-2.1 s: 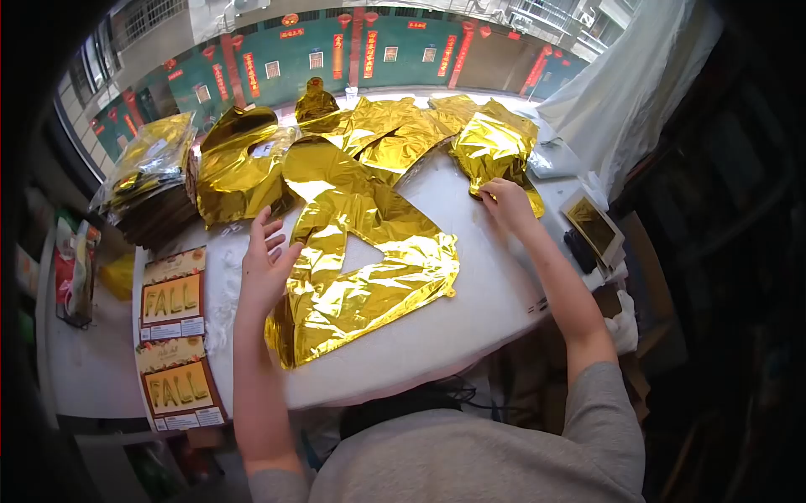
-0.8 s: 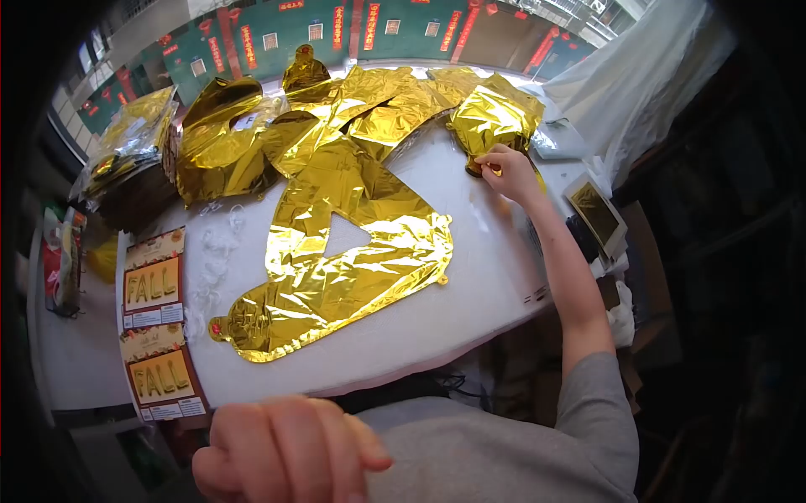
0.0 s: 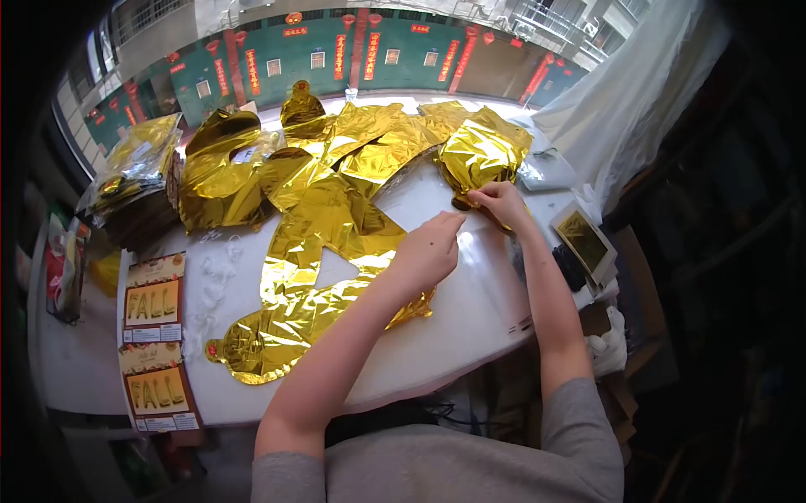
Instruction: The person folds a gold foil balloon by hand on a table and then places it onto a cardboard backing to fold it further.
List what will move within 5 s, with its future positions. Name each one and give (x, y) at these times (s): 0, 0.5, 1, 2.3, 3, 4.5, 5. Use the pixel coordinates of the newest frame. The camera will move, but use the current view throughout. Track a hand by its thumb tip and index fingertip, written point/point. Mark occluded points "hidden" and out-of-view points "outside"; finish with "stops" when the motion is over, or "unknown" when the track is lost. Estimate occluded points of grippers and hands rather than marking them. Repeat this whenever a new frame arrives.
gold foil letter balloon: (485, 153) (488, 166) (673, 149) (371, 266) (605, 291) (356, 285) (355, 286)
left hand: (459, 244)/(463, 226) (473, 229)/(464, 207) (473, 228)/(466, 207) (223, 290)/(245, 275) (358, 386)/(333, 337) (257, 366)/(265, 344) (298, 384)/(294, 357)
right hand: (468, 198)/(473, 202) (498, 171)/(495, 174) (681, 128)/(679, 123) (475, 269)/(470, 268) (604, 222)/(575, 182) (470, 305)/(465, 289) (462, 315)/(462, 300)

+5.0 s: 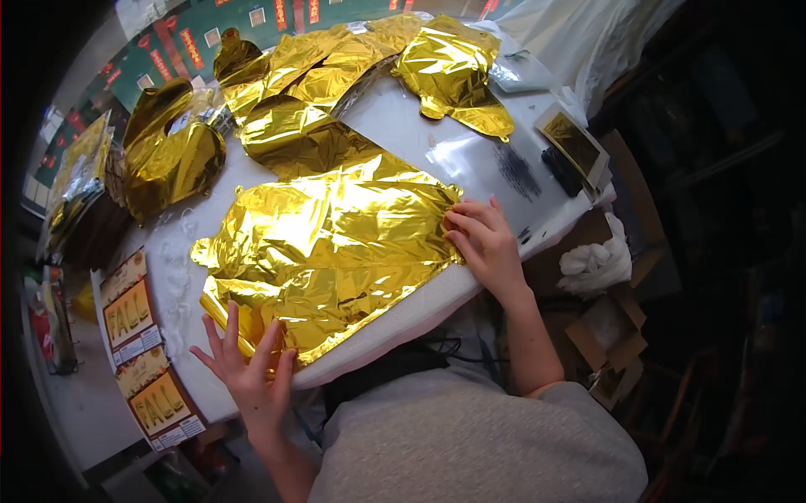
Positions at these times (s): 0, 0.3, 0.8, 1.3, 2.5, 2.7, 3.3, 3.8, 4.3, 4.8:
gold foil letter balloon: (330, 226) (332, 221) (331, 219) (332, 219) (327, 217) (326, 217) (245, 319) stops
gold foil letter balloon: (174, 151) (174, 151) (174, 151) (174, 151) (174, 151) (174, 151) (174, 151) (171, 138) (157, 150) outside
left hand: (287, 352)/(274, 325) (288, 350)/(274, 326) (288, 352)/(275, 331) (274, 351)/(267, 332) (247, 344)/(235, 322) (244, 344)/(234, 322) (215, 354)/(198, 330) (126, 218)/(139, 212) (171, 187)/(167, 190) (158, 189)/(164, 184)
right hand: (452, 235)/(450, 218) (455, 235)/(453, 218) (456, 235)/(455, 220) (469, 226)/(463, 206) (460, 229)/(451, 211) unknown

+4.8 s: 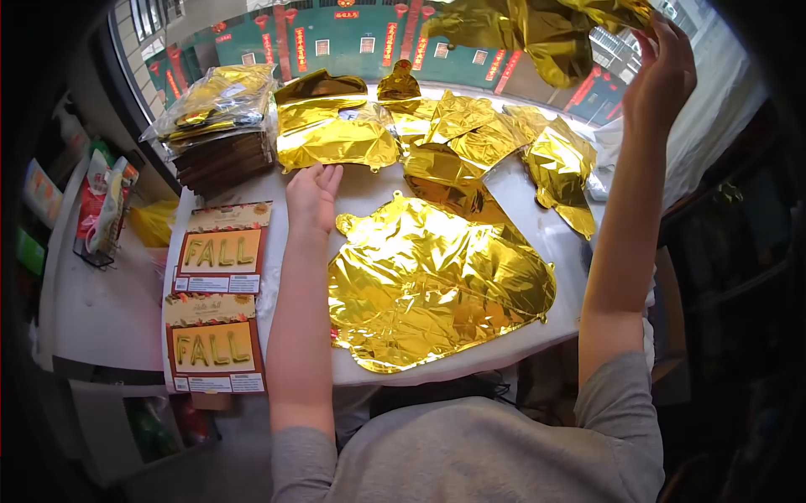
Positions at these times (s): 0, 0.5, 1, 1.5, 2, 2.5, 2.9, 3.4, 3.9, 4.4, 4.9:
gold foil letter balloon: (548, 28) (575, 305) (356, 248) (339, 282) (435, 268) (428, 258) (423, 255) (422, 255) (424, 256) (424, 256) (431, 258)
left hand: (316, 162)/(319, 161) (517, 297)/(482, 134) (318, 206)/(381, 164) (278, 207)/(297, 214) (335, 234)/(356, 208) (334, 257)/(353, 228) (338, 257)/(354, 232) (349, 254)/(354, 233) stops
right hand: (661, 27)/(653, 15) (616, 296)/(627, 285) (506, 400)/(430, 287) (535, 321)/(540, 303) (553, 311)/(540, 289) (472, 283)/(466, 251) (454, 284)/(446, 252) (452, 279)/(448, 247) unknown

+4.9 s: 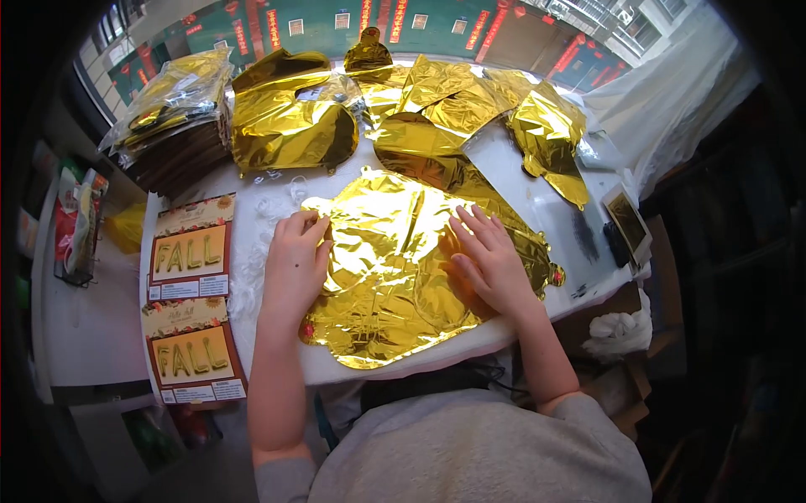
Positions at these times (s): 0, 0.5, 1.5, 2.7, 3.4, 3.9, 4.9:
gold foil letter balloon: (346, 299) (346, 299) (346, 299) (346, 299) (346, 299) (340, 287) (404, 226)
gold foil letter balloon: (409, 239) (435, 243) (436, 244) (456, 276) stops
left hand: (325, 245)/(326, 220) (325, 244)/(327, 219) (324, 243)/(325, 218) (326, 244)/(327, 219) (297, 278)/(317, 245) (295, 313)/(312, 285) (383, 198)/(391, 184)
right hand: (454, 259)/(451, 222) (532, 271)/(529, 247) (537, 268)/(553, 238) (418, 252)/(404, 219) (418, 252)/(402, 217) (420, 251)/(403, 216) (421, 253)/(413, 226)

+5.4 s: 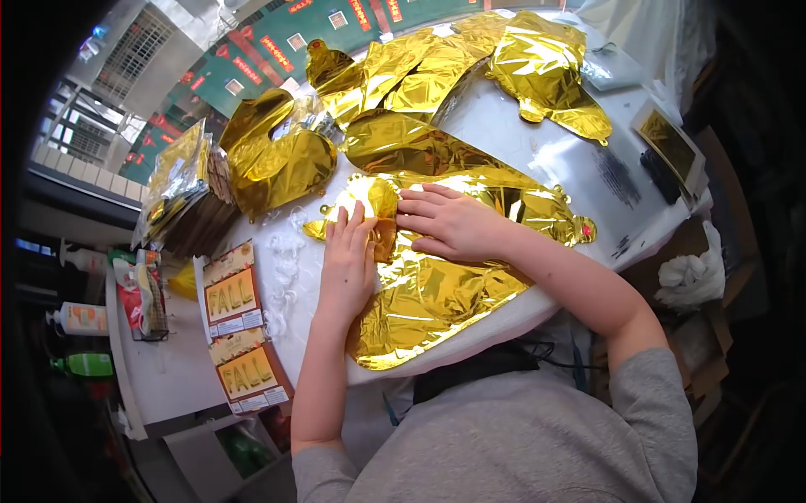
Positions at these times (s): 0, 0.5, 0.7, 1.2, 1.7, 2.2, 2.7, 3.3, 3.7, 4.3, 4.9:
gold foil letter balloon: (380, 220) (380, 218) (380, 219) (362, 240) stops
FALL printed cardboard card: (230, 289) (230, 289) (230, 289) (230, 289) (230, 289) (226, 294) (217, 294) (184, 345) (192, 350) (200, 350) (199, 353)
left hand: (367, 245)/(371, 218) (387, 250)/(363, 209) (388, 250)/(363, 209) unknown

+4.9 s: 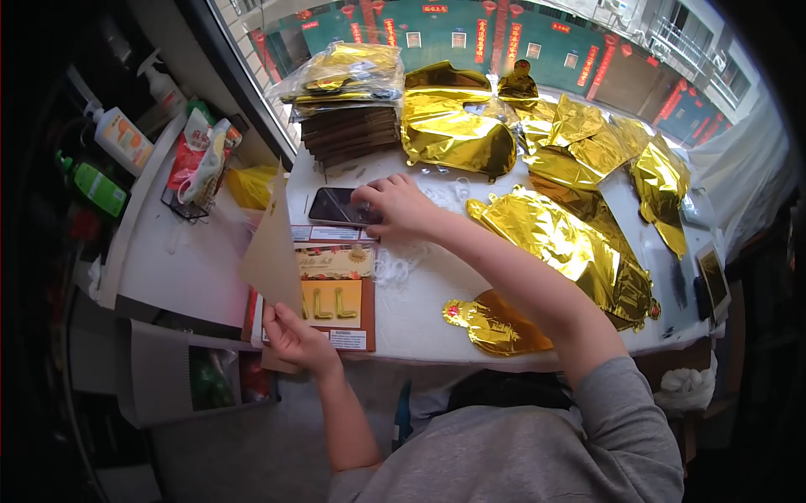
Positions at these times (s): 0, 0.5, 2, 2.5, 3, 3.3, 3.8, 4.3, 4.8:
gold foil letter A balloon: (504, 322) (504, 322) (504, 322) (527, 313) (519, 314) (522, 317) (553, 271) (558, 256) (555, 258)
FALL printed cardboard card: (272, 251) (272, 251) (368, 224) stops
left hand: (276, 307)/(273, 295) (276, 306)/(278, 294) (519, 313)/(530, 295) (489, 364)/(503, 325) (478, 365)/(492, 341) (480, 359)/(492, 346) (539, 248)/(559, 241) (502, 224)/(495, 190) (503, 251)/(492, 216)
right hand: (372, 232)/(355, 197) (380, 240)/(366, 217) (645, 292)/(647, 278) (596, 352)/(600, 331) (558, 364)/(565, 344) (555, 362)/(561, 342) (586, 326)/(593, 313) (598, 296)/(603, 282) (600, 300)/(597, 290)

